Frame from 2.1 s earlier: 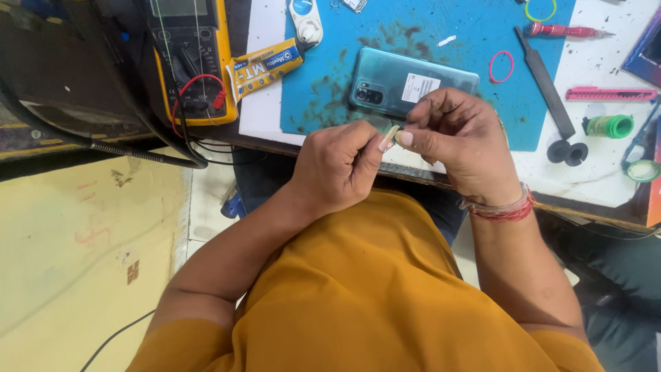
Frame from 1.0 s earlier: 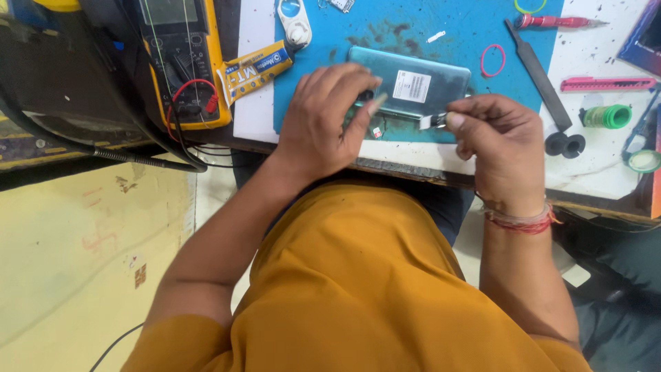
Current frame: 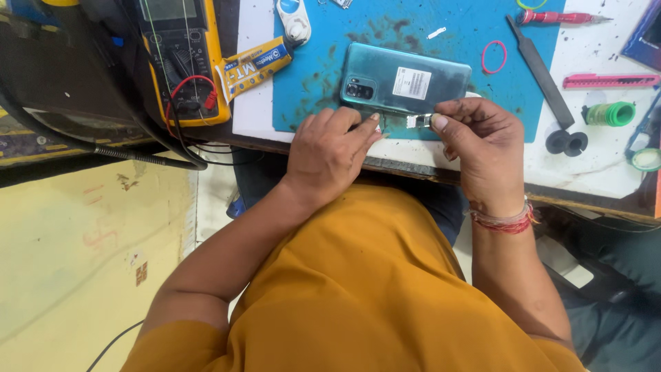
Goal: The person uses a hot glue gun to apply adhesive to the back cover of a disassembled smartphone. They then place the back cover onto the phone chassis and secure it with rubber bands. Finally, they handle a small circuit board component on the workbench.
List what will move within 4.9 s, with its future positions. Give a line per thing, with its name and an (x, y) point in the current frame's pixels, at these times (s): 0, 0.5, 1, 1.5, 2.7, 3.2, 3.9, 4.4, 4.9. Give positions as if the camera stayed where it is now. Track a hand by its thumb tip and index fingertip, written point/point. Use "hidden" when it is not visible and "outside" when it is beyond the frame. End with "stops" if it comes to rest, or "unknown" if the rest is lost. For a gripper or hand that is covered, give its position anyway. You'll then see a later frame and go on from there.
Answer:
SIM card tray: (419, 121) (419, 118) (420, 118) (411, 119) (408, 124) (410, 125) (407, 123) (408, 122) (475, 119)
small red and white SIM card: (378, 128) (377, 126) (389, 122) (402, 119) hidden hidden hidden (406, 122) (473, 119)
left hand: (379, 139)/(379, 121) (381, 132)/(375, 124) (382, 132)/(375, 128) (399, 128)/(394, 127) (395, 127)/(393, 122) (394, 126)/(390, 122) (394, 125)/(392, 121) (385, 104)/(390, 102) (392, 105)/(410, 52)
right hand: (440, 119)/(442, 108) (440, 118)/(444, 107) (440, 118)/(444, 107) (430, 122)/(435, 112) (421, 132)/(427, 119) (421, 133)/(426, 120) (420, 128)/(425, 117) (430, 123)/(433, 112) (498, 123)/(502, 114)

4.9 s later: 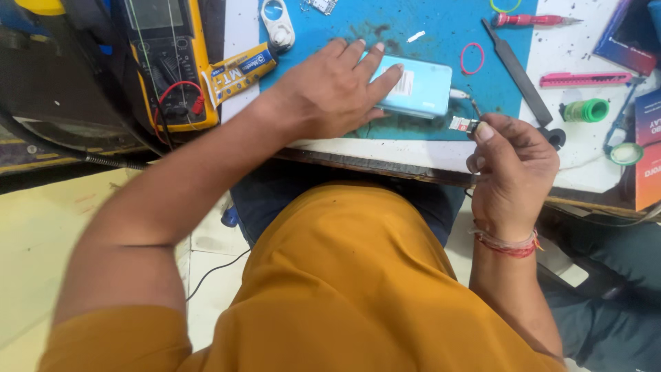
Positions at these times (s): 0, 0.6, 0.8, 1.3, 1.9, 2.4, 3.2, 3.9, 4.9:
teal smartphone: (398, 85) (399, 65) (379, 81) (373, 87) (375, 88) (365, 74) (407, 123) (326, 84) (379, 120)
SIM card tray: (464, 125) (435, 148) (424, 148) (412, 152) (406, 150) hidden hidden hidden hidden
small red and white SIM card: (462, 125) (433, 148) (421, 148) (410, 153) hidden hidden hidden hidden hidden
pink rubber band: (472, 58) (472, 58) (472, 58) (472, 58) (472, 58) (472, 58) (472, 58) (472, 58) (427, 80)
white charging cable: (474, 104) (497, 85) (505, 78) (495, 83) (488, 88) (468, 103) (537, 71) (429, 163) (423, 209)
left hand: (383, 113)/(399, 61) (399, 71)/(412, 64) (381, 90)/(395, 74) (380, 106)/(384, 78) (326, 104)/(333, 79) (369, 96)/(364, 73) (379, 157)/(384, 128) (335, 81)/(337, 64) (371, 104)/(386, 96)
right hand: (486, 129)/(489, 120) (457, 152)/(460, 143) (447, 153)/(452, 143) (433, 155)/(438, 145) (416, 153)/(422, 146) (383, 183)/(406, 134) (441, 125)/(432, 125) (387, 183)/(371, 177) (441, 86)/(430, 83)

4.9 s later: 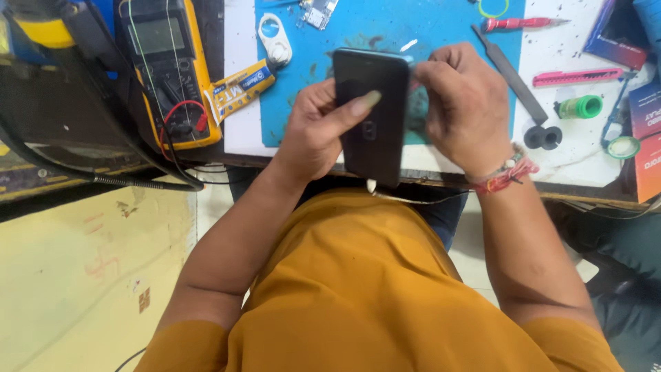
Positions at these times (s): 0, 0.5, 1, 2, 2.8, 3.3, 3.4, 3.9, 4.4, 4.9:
teal smartphone: (372, 117) (400, 110) (354, 31) outside (435, 113) (422, 119) (393, 72) (372, 74) (395, 104) (382, 137)
pink rubber band: (415, 74) (520, 68) (365, 56) (445, 41) (446, 117) (436, 116) (406, 68) (381, 67) (397, 94) (365, 131)
white charging cable: (418, 200) (435, 219) (398, 139) (481, 119) (427, 205) (428, 210) (454, 183) (418, 151) (442, 109) (471, 59)
left hand: (362, 101)/(375, 92) (398, 98)/(410, 76) (334, 2)/outside outside (436, 102)/(453, 84) (416, 86)/(433, 73) (374, 51)/(390, 38) (339, 51)/(351, 40) (345, 86)/(368, 74) (388, 134)/(397, 111)
right hand: (429, 80)/(418, 78) (475, 104)/(510, 1) (411, 167)/(408, 161) (529, 235)/(613, 147) (456, 98)/(465, 59) (494, 35)/(479, 52) (476, 73)/(476, 56) (429, 130)/(433, 125) (450, 115)/(446, 100) outside

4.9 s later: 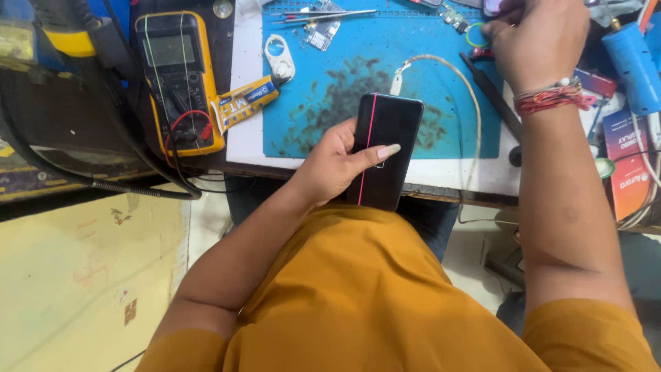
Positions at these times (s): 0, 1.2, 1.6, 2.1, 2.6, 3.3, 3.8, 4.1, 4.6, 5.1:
teal smartphone: (382, 153) (418, 177) (420, 157) (366, 41) (420, 87) (428, 170) (401, 108) (409, 102) (401, 109) (391, 131)
pink rubber band: (367, 147) (405, 160) (409, 146) (354, 61) (407, 97) (425, 155) (392, 114) (401, 111) (397, 119) (386, 128)
yellow-green rubber band: (476, 35) (495, 137) (457, 142) (462, 154) (448, 113) (442, 178) (422, 109) (428, 101) (426, 107) (413, 135)
white charging cable: (467, 85) (493, 71) (478, 61) (448, 137) (465, 117) (490, 87) (454, 75) (452, 73) (445, 61) (474, 73)
black plastic spool: (515, 157) (515, 157) (515, 157) (515, 157) (515, 157) (515, 157) (515, 157) (515, 157) (515, 157) (549, 162)
left hand: (388, 150)/(397, 129) (411, 161)/(428, 145) (414, 160)/(427, 143) (338, 11)/(352, 2) (416, 77)/(425, 58) (434, 151)/(447, 140) (397, 89)/(408, 73) (396, 91)/(404, 71) (391, 97)/(399, 79) (393, 117)/(402, 102)
right hand: (491, 28)/(507, 15) (488, 143)/(488, 117) (427, 180)/(443, 111) (511, 208)/(481, 210) (473, 181)/(479, 99) (518, 107)/(485, 127) (465, 156)/(476, 133) (434, 172)/(445, 160) (435, 174)/(456, 153) (524, 155)/(555, 145)

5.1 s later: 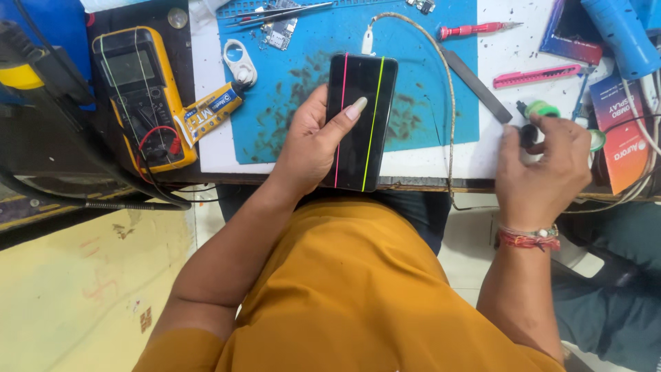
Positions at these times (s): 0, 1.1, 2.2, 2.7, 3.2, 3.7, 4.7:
teal smartphone: (357, 122) (359, 129) (345, 116) (323, 119) (323, 119) (330, 119) hidden
pink rubber band: (341, 120) (336, 117) (333, 103) (283, 112) (283, 112) (304, 108) hidden
yellow-green rubber band: (373, 124) (361, 138) (341, 129) (297, 137) (297, 137) (314, 132) hidden
white charging cable: (439, 52) (450, 68) (459, 130) hidden hidden hidden hidden
black plastic spool: (528, 135) (524, 34) stops
left hand: (358, 107)/(368, 90) (361, 124)/(363, 97) (345, 155)/(330, 77) (306, 150)/(272, 124) (307, 149)/(273, 125) (314, 151)/(271, 105) (313, 146)/(279, 113)
right hand: (505, 131)/(534, 117) (490, 73)/(495, 72) (391, 156)/(396, 146) (315, 79)/(330, 36) (310, 39)/outside (351, 151)/(346, 83) outside/(606, 2)

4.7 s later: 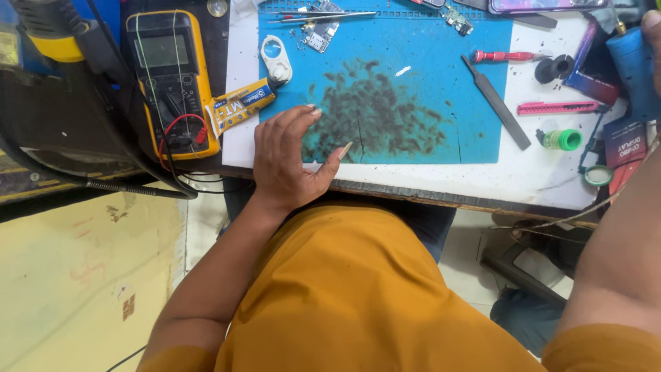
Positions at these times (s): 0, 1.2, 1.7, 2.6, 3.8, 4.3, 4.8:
small green circuit board: (456, 20) (449, 16) (435, 49) (381, 118) stops
left hand: (340, 150)/(316, 115) (340, 149)/(323, 115) (340, 147)/(325, 114) (387, 143)/(381, 97) stops
right hand: (621, 41)/(623, 44) (463, 35)/(463, 28) (446, 62)/(438, 62) (530, 94)/(534, 86) (576, 67)/(581, 61) (557, 67)/(564, 60) (510, 69)/(510, 61)

